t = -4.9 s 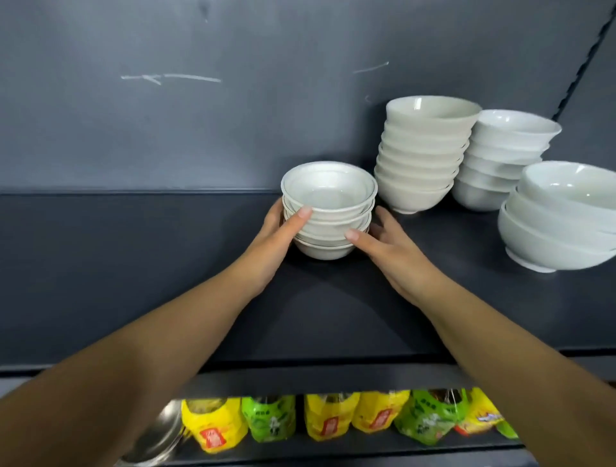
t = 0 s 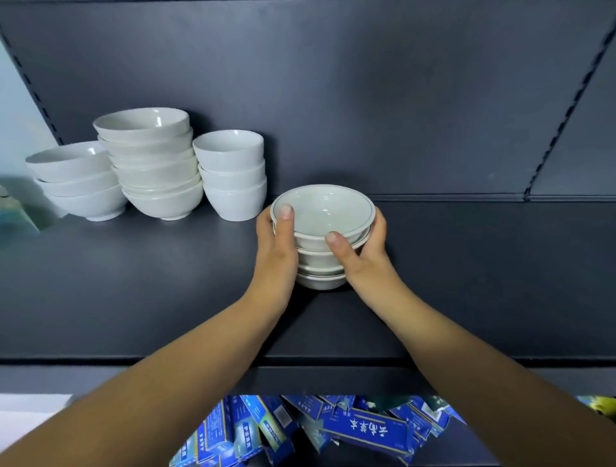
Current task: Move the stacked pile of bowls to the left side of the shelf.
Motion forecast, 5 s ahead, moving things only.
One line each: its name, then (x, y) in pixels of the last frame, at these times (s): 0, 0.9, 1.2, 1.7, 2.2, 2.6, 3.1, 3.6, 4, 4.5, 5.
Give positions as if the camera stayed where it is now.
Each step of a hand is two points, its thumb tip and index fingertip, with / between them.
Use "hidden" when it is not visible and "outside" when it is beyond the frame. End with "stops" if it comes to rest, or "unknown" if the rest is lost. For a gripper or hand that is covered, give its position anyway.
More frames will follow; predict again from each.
stack of small shallow white bowls: (322, 234) (312, 198) (305, 186) stops
left hand: (290, 201)/(287, 195) (300, 232)/(299, 217) (295, 218)/(289, 217) (292, 213)/(287, 213) (286, 231)/(284, 238) outside outside unknown
right hand: (321, 238)/(353, 196) (324, 228)/(325, 201) (315, 215)/(317, 191) (311, 212)/(314, 185) (323, 225)/(337, 198) outside unknown

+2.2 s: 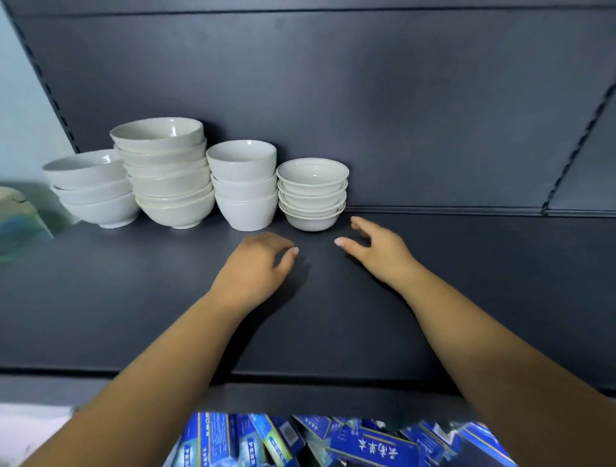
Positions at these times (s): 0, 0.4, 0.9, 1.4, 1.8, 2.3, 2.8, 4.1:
left hand: (298, 242)/(295, 249) outside unknown
right hand: (335, 237)/(349, 208) outside unknown

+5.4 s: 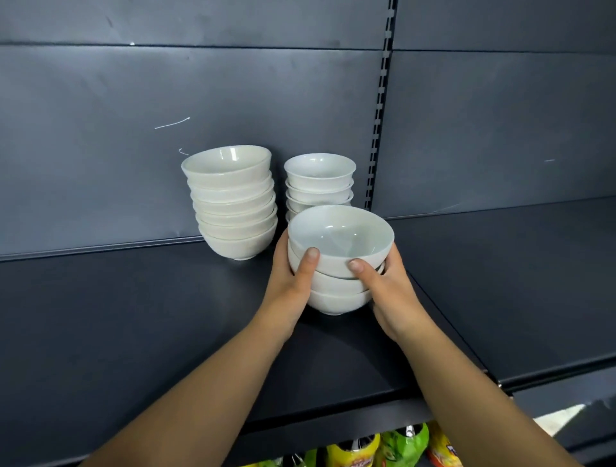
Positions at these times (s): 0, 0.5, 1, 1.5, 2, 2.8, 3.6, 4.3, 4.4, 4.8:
stack of three round white bowls: (339, 258) (8, 381) hidden hidden hidden hidden hidden hidden hidden hidden
left hand: (323, 246)/(314, 223) outside/(3, 306) unknown
right hand: (335, 271)/(353, 223) (22, 393)/(85, 272) unknown

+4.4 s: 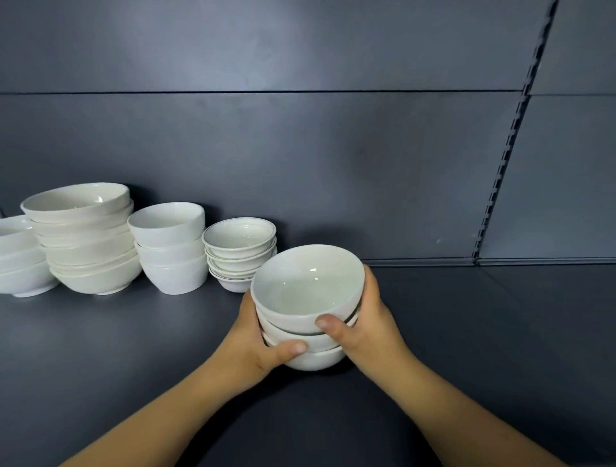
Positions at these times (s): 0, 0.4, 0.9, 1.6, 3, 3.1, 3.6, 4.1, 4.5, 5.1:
stack of three round white bowls: (308, 305) (306, 307) (317, 284) (316, 244) (298, 439) hidden hidden hidden hidden hidden
left hand: (312, 345)/(284, 270) (311, 342)/(289, 275) (331, 336)/(296, 263) (327, 276)/(297, 245) outside outside unknown
right hand: (315, 324)/(336, 261) (317, 321)/(335, 265) (331, 311)/(335, 272) (318, 256)/(334, 242) outside unknown

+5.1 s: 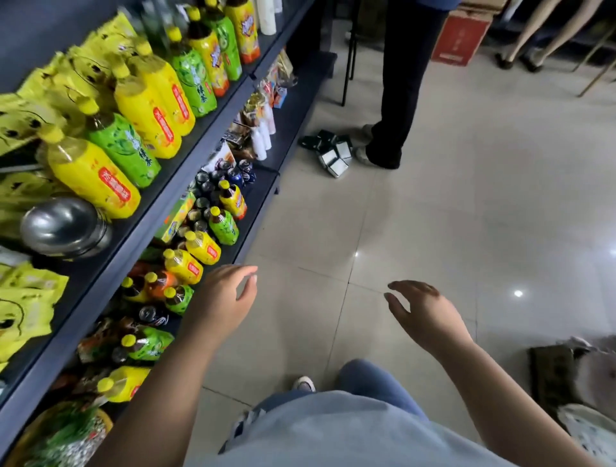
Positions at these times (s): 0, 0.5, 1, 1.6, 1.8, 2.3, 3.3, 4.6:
left hand: (250, 276)/(250, 270) (232, 154)/(226, 162) outside outside outside outside outside outside
right hand: (388, 289)/(387, 276) (322, 130)/(317, 123) outside outside outside outside outside outside

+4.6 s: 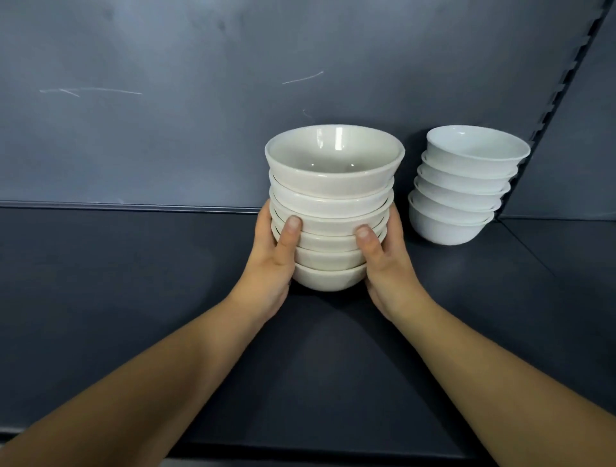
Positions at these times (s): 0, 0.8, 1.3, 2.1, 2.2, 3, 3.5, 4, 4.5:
stack of six cream bowls: (332, 206) outside hidden hidden hidden hidden outside outside outside

